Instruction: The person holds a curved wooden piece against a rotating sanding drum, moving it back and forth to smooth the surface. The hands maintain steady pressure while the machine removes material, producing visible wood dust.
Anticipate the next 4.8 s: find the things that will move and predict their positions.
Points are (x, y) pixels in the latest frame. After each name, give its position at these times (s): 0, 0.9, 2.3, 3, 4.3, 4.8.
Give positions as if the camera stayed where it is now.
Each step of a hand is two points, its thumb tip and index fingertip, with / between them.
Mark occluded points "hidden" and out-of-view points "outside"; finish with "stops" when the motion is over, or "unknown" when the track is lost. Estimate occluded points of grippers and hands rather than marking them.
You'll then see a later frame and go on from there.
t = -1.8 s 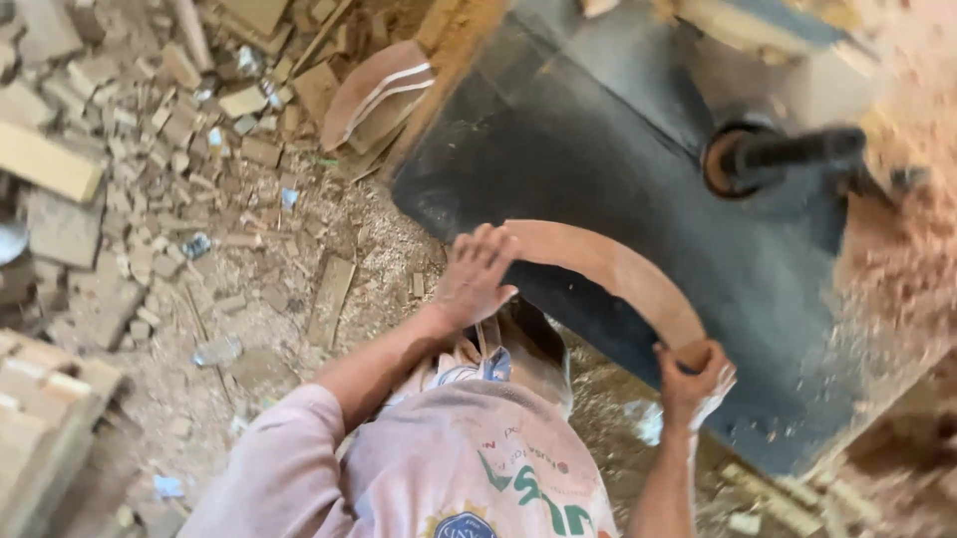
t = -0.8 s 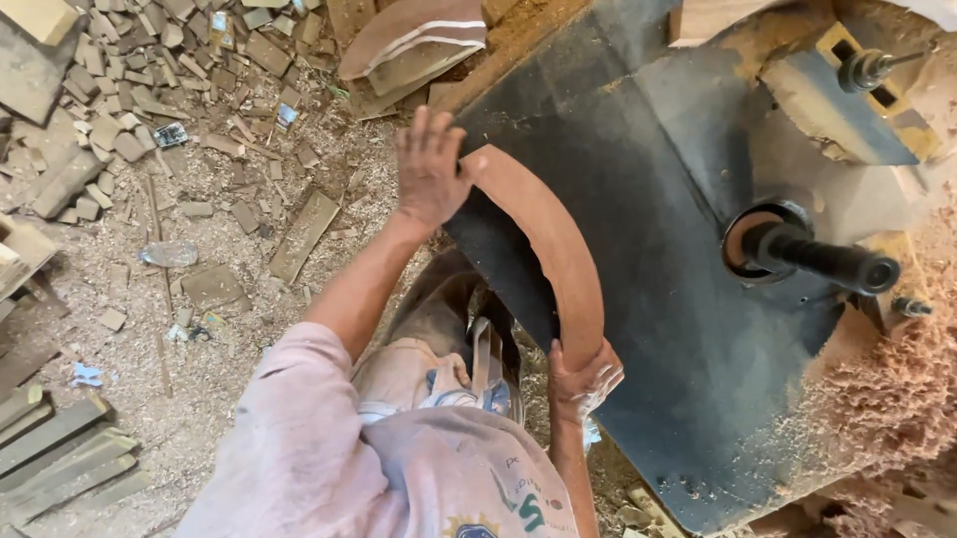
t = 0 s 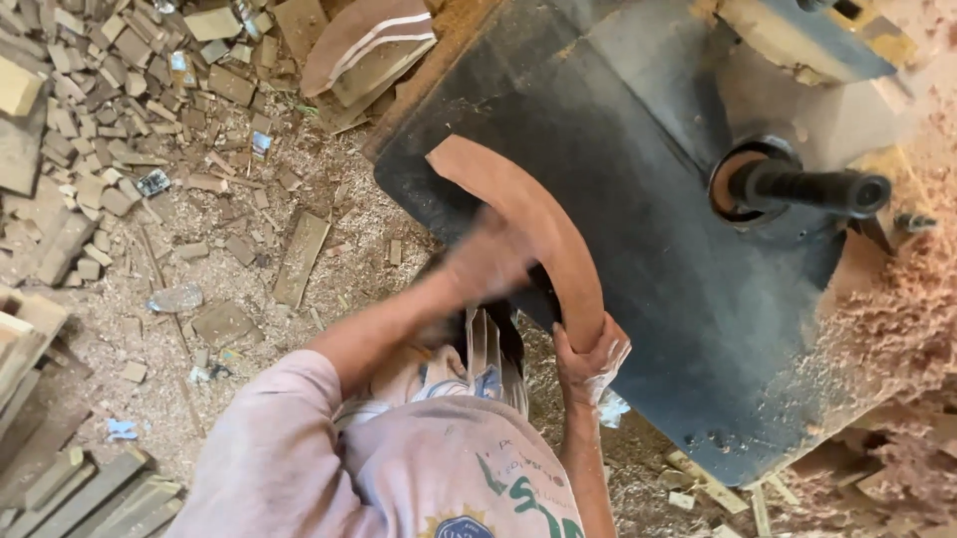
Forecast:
curved reddish wooden piece: (549, 227) (706, 240) (754, 197) (743, 195) (739, 187) (733, 198)
left hand: (535, 273)/(555, 241) (641, 238)/(666, 176) (716, 189)/(707, 128) (683, 189)/(697, 124) (669, 181)/(675, 117) (653, 192)/(681, 125)
right hand: (556, 325)/(603, 314) (731, 322)/(748, 317) (776, 273)/(786, 271) (769, 269)/(783, 263) (771, 256)/(785, 248) (761, 272)/(773, 264)

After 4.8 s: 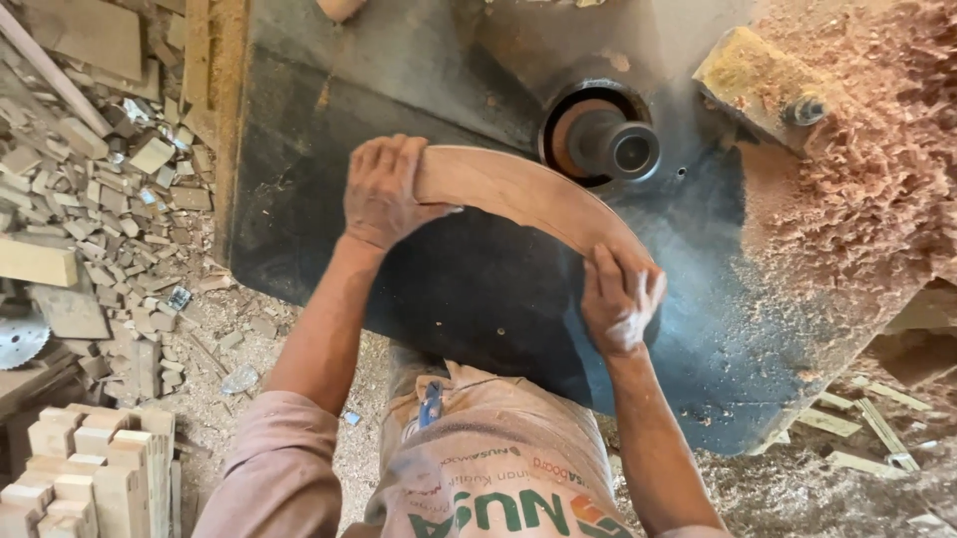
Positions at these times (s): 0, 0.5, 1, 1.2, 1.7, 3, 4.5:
curved reddish wooden piece: (526, 190) (551, 193) (556, 188) (554, 188) (549, 187) (526, 178) (513, 173)
left hand: (452, 210)/(422, 142) (481, 209)/(456, 142) (486, 205)/(450, 139) (486, 205)/(450, 139) (482, 201)/(443, 137) (459, 194)/(418, 137) (444, 194)/(401, 138)
right hand: (592, 259)/(598, 247) (613, 259)/(622, 251) (613, 251)/(621, 244) (614, 249)/(620, 243) (610, 247)/(614, 239) (596, 236)/(599, 228) (588, 228)/(587, 219)

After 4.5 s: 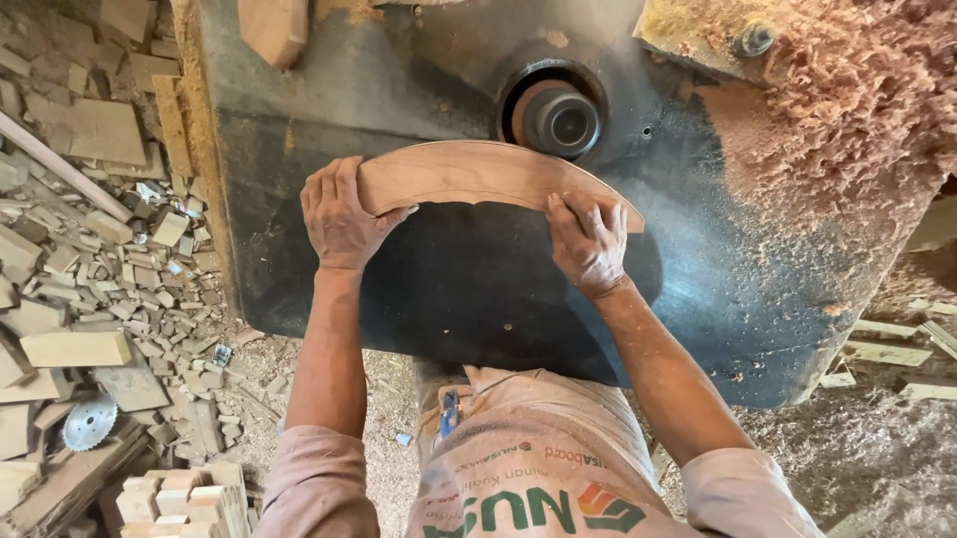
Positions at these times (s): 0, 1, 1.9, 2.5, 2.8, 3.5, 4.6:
curved reddish wooden piece: (471, 170) (461, 171) (444, 177) (449, 186) (450, 179) (443, 175) (432, 171)
left hand: (414, 205)/(359, 161) (404, 207)/(348, 167) (387, 215)/(332, 171) (411, 212)/(357, 174) (410, 208)/(355, 167) (407, 204)/(350, 164) (397, 201)/(338, 163)
right hand: (555, 207)/(551, 199) (542, 203)/(539, 197) (523, 215)/(519, 207) (536, 235)/(536, 225) (536, 225)/(536, 214) (533, 218)/(533, 208) (526, 208)/(523, 200)

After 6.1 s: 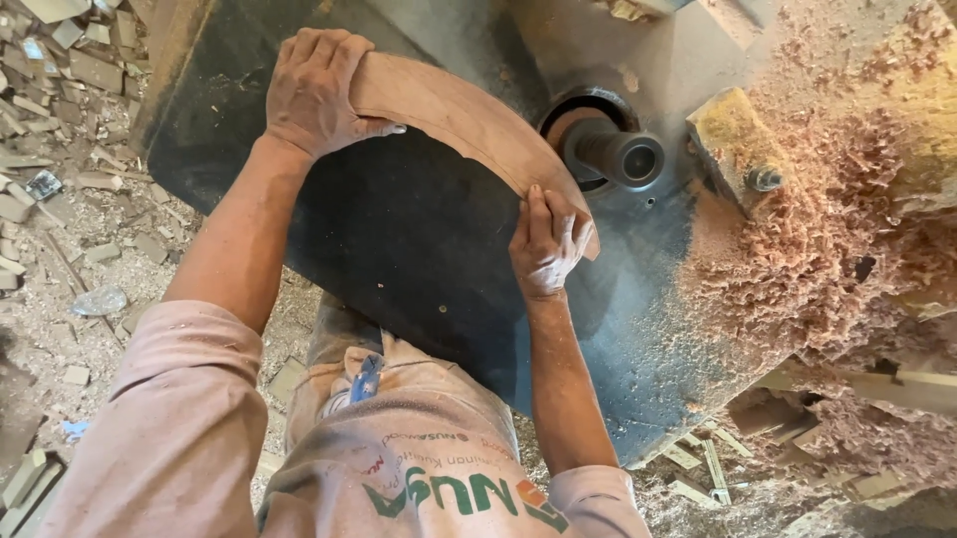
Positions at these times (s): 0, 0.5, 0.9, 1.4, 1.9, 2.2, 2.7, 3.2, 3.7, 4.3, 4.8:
left hand: (408, 119)/(366, 51) (405, 120)/(361, 46) (404, 121)/(360, 44) (401, 118)/(355, 42) (399, 117)/(353, 41) (399, 121)/(351, 41) (397, 117)/(349, 39) (394, 111)/(344, 40) (407, 134)/(364, 55) (410, 123)/(364, 46) (405, 120)/(361, 44)
right hand: (532, 197)/(533, 190) (530, 193)/(532, 186) (530, 192)/(532, 184) (531, 189)/(530, 182) (529, 187)/(531, 178) (527, 186)/(530, 177) (526, 180)/(528, 173) (524, 179)/(526, 169) (534, 202)/(534, 194) (534, 191)/(537, 184) (532, 185)/(536, 177)

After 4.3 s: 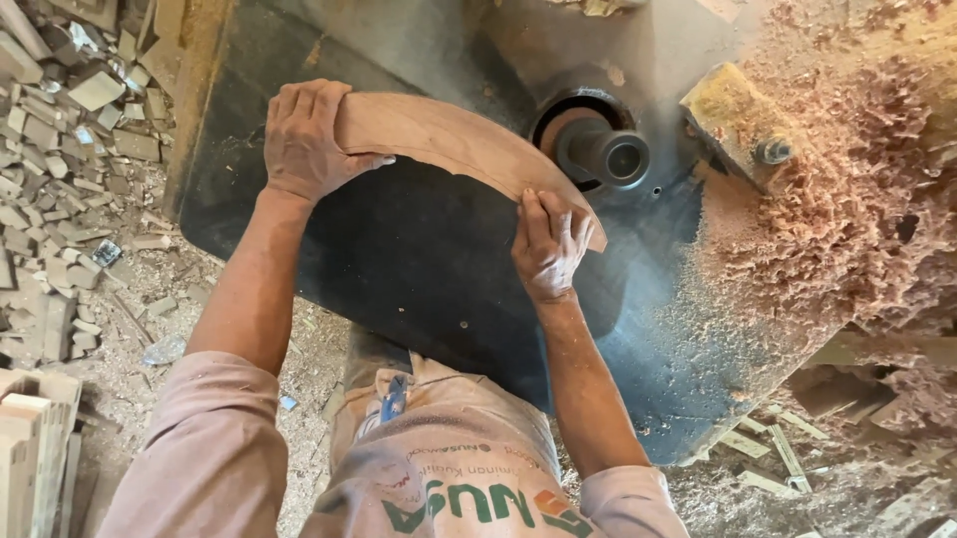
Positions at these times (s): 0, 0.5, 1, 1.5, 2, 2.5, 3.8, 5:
curved reddish wooden piece: (455, 138) (454, 134) (449, 131) (446, 127) (443, 127) (439, 126) (429, 124) (438, 139)
left hand: (398, 154)/(344, 90) (393, 152)/(341, 89) (380, 154)/(337, 88) (380, 150)/(331, 88) (378, 149)/(328, 89) (376, 150)/(326, 89) (363, 151)/(312, 89) (376, 163)/(323, 100)
right hand: (526, 199)/(527, 193) (523, 194)/(525, 186) (518, 193)/(518, 184) (516, 191)/(516, 180) (513, 189)/(514, 177) (511, 186)/(512, 175) (505, 181)/(502, 169) (514, 197)/(506, 190)

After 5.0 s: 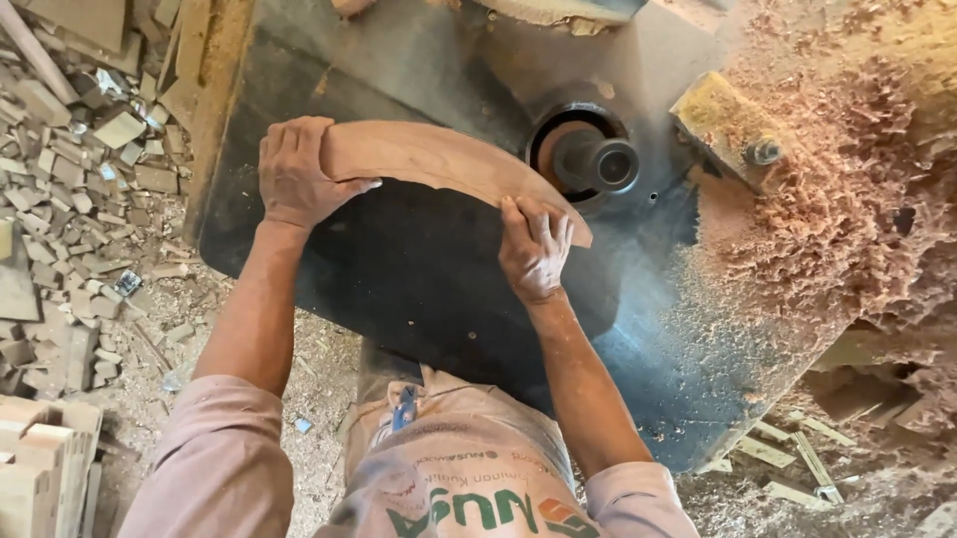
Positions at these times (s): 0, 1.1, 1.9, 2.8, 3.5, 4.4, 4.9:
curved reddish wooden piece: (437, 155) (436, 146) (432, 143) (426, 142) (417, 143) (437, 151) (435, 149)
left hand: (379, 181)/(328, 125) (374, 174)/(323, 120) (366, 173)/(315, 121) (363, 174)/(307, 120) (357, 179)/(298, 126) (371, 183)/(321, 131) (372, 182)/(316, 130)
right hand: (510, 206)/(502, 200) (511, 194)/(502, 186) (505, 190)/(496, 181) (499, 185)/(490, 177) (490, 187)/(482, 180) (508, 196)/(501, 191) (505, 193)/(499, 188)

